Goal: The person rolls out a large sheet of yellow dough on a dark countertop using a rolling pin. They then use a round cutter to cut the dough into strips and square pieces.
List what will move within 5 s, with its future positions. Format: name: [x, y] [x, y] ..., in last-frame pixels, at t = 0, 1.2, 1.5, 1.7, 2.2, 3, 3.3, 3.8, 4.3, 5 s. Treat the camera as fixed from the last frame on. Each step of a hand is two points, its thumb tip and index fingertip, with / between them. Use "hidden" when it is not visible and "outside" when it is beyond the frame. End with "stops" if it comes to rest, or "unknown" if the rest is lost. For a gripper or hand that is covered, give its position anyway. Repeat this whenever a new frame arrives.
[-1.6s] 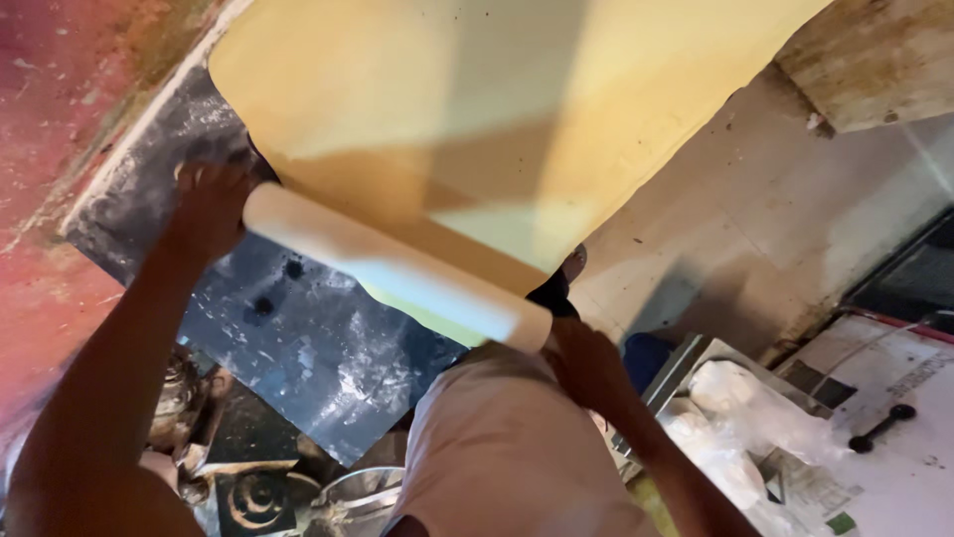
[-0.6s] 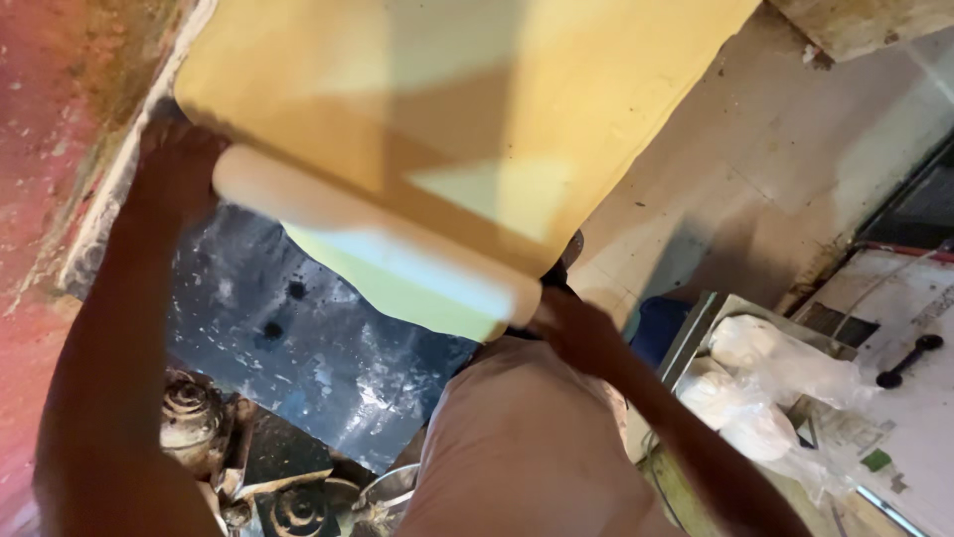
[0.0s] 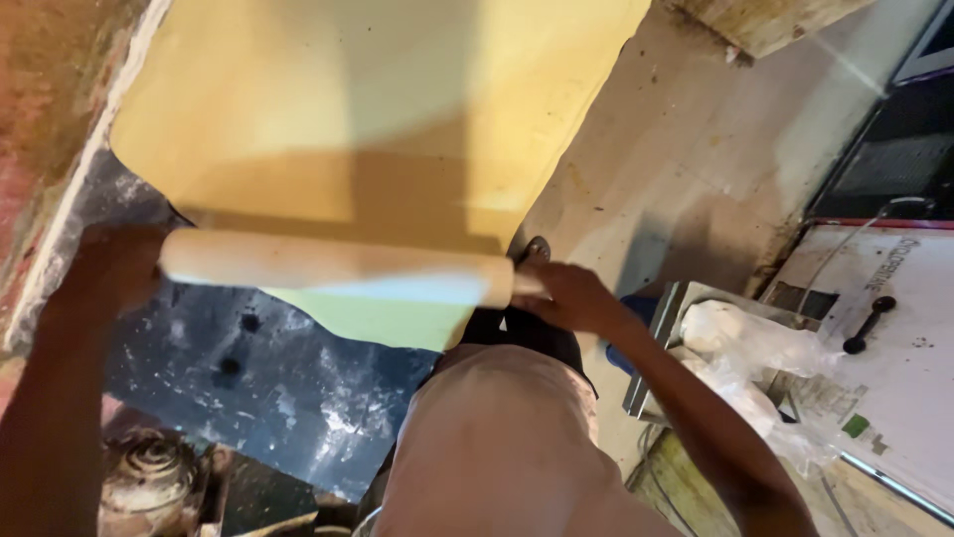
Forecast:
white rolling pin: [338, 268] [460, 121] outside outside outside outside outside outside outside outside
left hand: [152, 272]/[170, 234] [300, 200]/[297, 165] [416, 128]/[396, 94] [466, 83]/[447, 56] [545, 163]/[530, 138] [549, 97]/[529, 62] [419, 24]/outside outside outside [560, 23]/[512, 15]
right hand: [521, 308]/[520, 272] [651, 80]/[638, 46] outside outside outside outside outside outside outside outside

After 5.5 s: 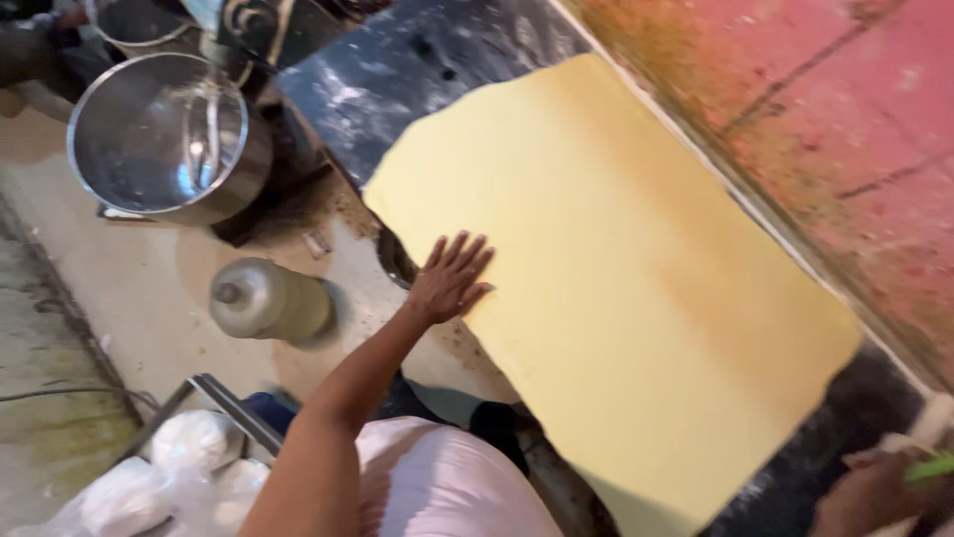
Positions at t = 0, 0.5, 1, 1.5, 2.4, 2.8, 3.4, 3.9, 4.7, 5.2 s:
green-handled wheel cutter: [930, 468] [637, 361] [527, 253] [504, 213] hidden hidden hidden [538, 156] [418, 283] [451, 305]
long dough strip: hidden hidden hidden hidden hidden hidden hidden hidden [479, 161] [495, 172]
left hand: [490, 288]/[494, 249] [487, 281]/[491, 237] [442, 153]/[426, 135] [399, 131]/[399, 123] [444, 88]/[455, 63] [444, 87]/[458, 62] [446, 91]/[461, 66] [448, 90]/[461, 64] [416, 192]/[419, 175] [439, 239]/[432, 217]
right hand: [901, 459]/[926, 455] [619, 372]/[614, 367] [511, 270]/[511, 265] [490, 238]/[492, 227] unknown

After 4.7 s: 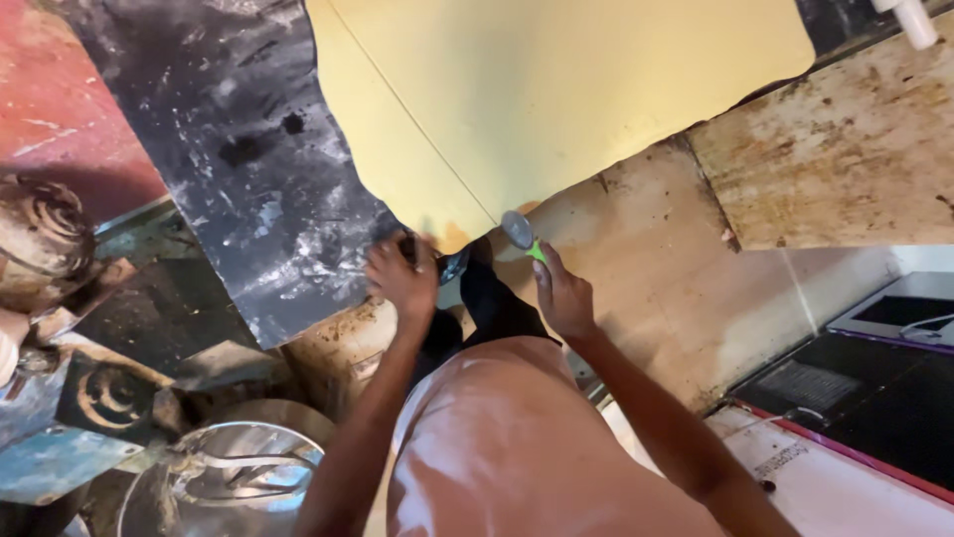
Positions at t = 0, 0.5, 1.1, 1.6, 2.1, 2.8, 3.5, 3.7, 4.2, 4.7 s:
green-handled wheel cutter: [529, 243] [557, 209] [567, 197] [453, 156] [276, 143] [424, 109] [301, 0] [356, 4] outside outside
long dough strip: [395, 157] [406, 144] [335, 160] [303, 151] [310, 136] [327, 70] hidden hidden hidden hidden
square dough piece: hidden hidden hidden hidden hidden hidden [338, 87] [337, 94] [332, 77] [355, 129]
left hand: [420, 235]/[398, 230] [468, 221]/[440, 227] [323, 274]/[320, 252] [298, 260]/[297, 270] [303, 249]/[288, 265] [314, 244]/[286, 248] [315, 76]/[278, 64] [320, 71]/[287, 63] [320, 70]/[295, 50] [293, 115]/[308, 119]
right hand: [538, 264]/[543, 238] [567, 233]/[570, 211] [576, 220]/[576, 198] [473, 172]/[459, 142] [292, 143]/[268, 122] [423, 89]/[402, 73] outside outside [348, 38]/[332, 39] [344, 40]/[348, 56]

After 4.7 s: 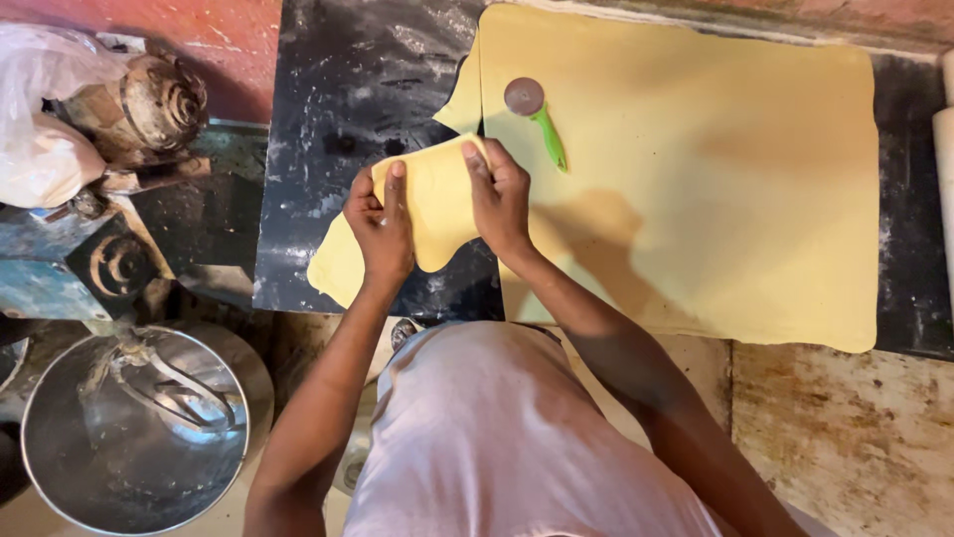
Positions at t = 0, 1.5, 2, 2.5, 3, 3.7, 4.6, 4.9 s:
green-handled wheel cutter: [540, 116] [540, 116] [540, 116] [544, 102] [396, 212] [312, 272] [474, 158] [474, 158]
square dough piece: [337, 264] [337, 264] [337, 264] [369, 244] [347, 263] [328, 254] [365, 239] [346, 229]
left hand: [396, 169]/[405, 176] [404, 166]/[393, 163] [358, 174]/[349, 167] [334, 275]/[319, 272] [314, 303]/[298, 299] [315, 321]/[306, 315] [365, 223]/[346, 208] [345, 219]/[331, 207]
right hand: [466, 146]/[462, 155] [468, 197]/[471, 177] [533, 174]/[533, 147] [564, 134]/[564, 119] [414, 254]/[410, 234] [327, 310]/[314, 275] [422, 256]/[417, 229] [400, 233]/[401, 213]

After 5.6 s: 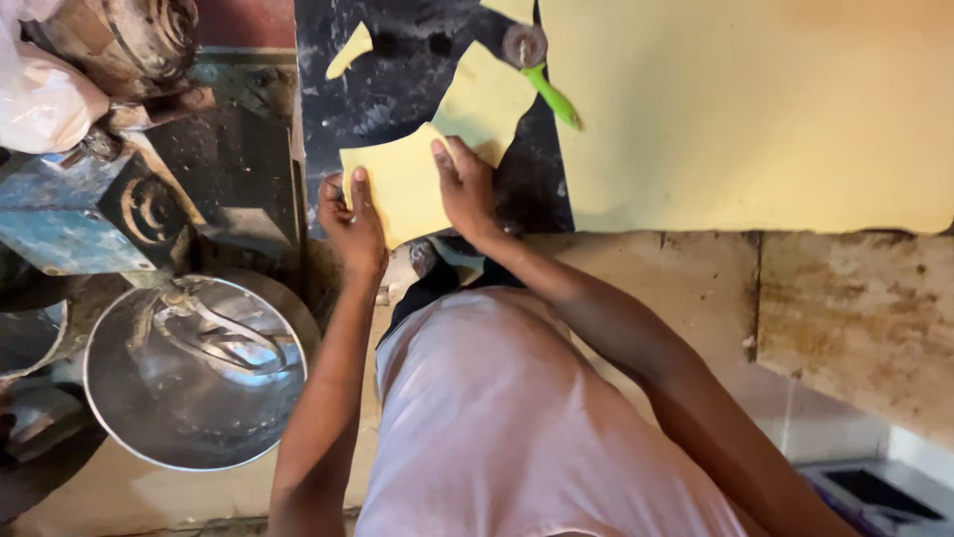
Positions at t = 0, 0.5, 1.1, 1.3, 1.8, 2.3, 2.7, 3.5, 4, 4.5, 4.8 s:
green-handled wheel cutter: [538, 75] [538, 75] [538, 75] [538, 59] [462, 109] [465, 111] [593, 179] [536, 6] [654, 55] outside outside
square dough piece: [400, 185] [375, 175] [391, 162] [377, 166] stops
square dough piece: [486, 101] [486, 101] [486, 101] [486, 101] [495, 93] [502, 93] [521, 99] [528, 92] [525, 86] [495, 111] [492, 103]
tiny dough trimming: hidden hidden hidden hidden hidden hidden [409, 111] [389, 29] stops
left hand: [356, 172]/[359, 181] [306, 153]/[304, 152] [378, 149]/[378, 123] [430, 142]/[425, 123] [443, 139]/[435, 133] [445, 139]/[441, 132] [404, 101]/[395, 105] [505, 121]/[509, 84] [505, 114]/[504, 77] [503, 136]/[488, 90] [499, 137]/[490, 89]
right hand: [432, 146]/[435, 153] [425, 157]/[430, 139] [506, 121]/[503, 81] [560, 99]/[558, 46] [487, 134]/[477, 93] [487, 137]/[481, 98] [604, 196]/[594, 162] [541, 41]/[533, 4] [633, 97]/[625, 60] [518, 109]/[514, 47] [536, 154]/[523, 101]

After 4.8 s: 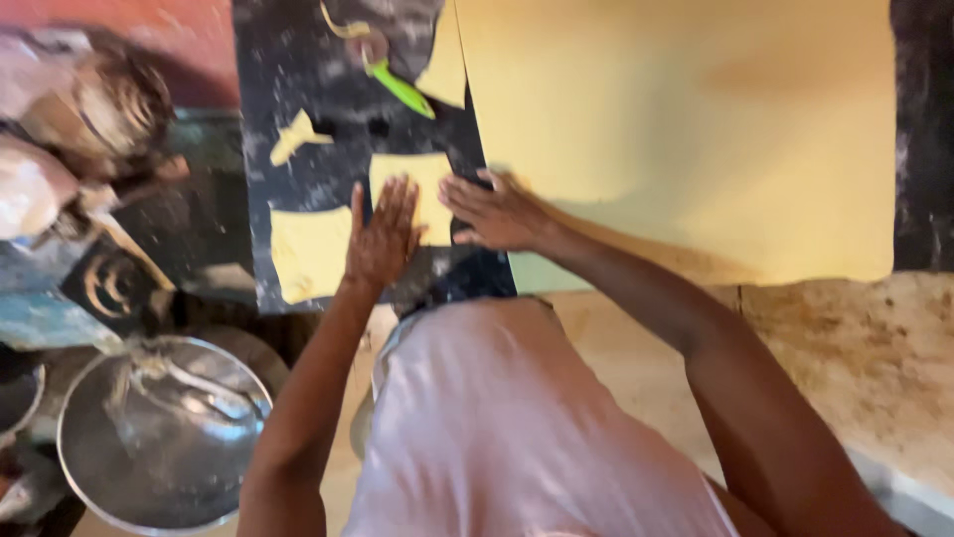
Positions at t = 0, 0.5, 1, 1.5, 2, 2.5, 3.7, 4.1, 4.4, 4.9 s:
green-handled wheel cutter: [385, 75] [385, 75] [381, 78] [663, 102] [770, 175] [690, 195] [520, 310] [593, 149] outside hidden
triangular dough scrap: [444, 69] [444, 69] [444, 69] [472, 32] [348, 41] stops
left hand: [423, 226]/[412, 185] [423, 221]/[420, 185] [412, 241]/[415, 213] [464, 88]/[466, 56] [465, 146]/[468, 123] [520, 320]/[545, 294] [517, 251]/[520, 240] [455, 218]/[444, 199] [447, 231]/[420, 197] [468, 224]/[442, 187]
right hand: [456, 240]/[442, 194] [432, 164]/[430, 138] [398, 129]/[392, 95] [620, 154]/[616, 142] [675, 206]/[669, 195] [613, 212]/[612, 202] [556, 262]/[560, 269] [584, 182]/[584, 179] [545, 18]/outside unknown

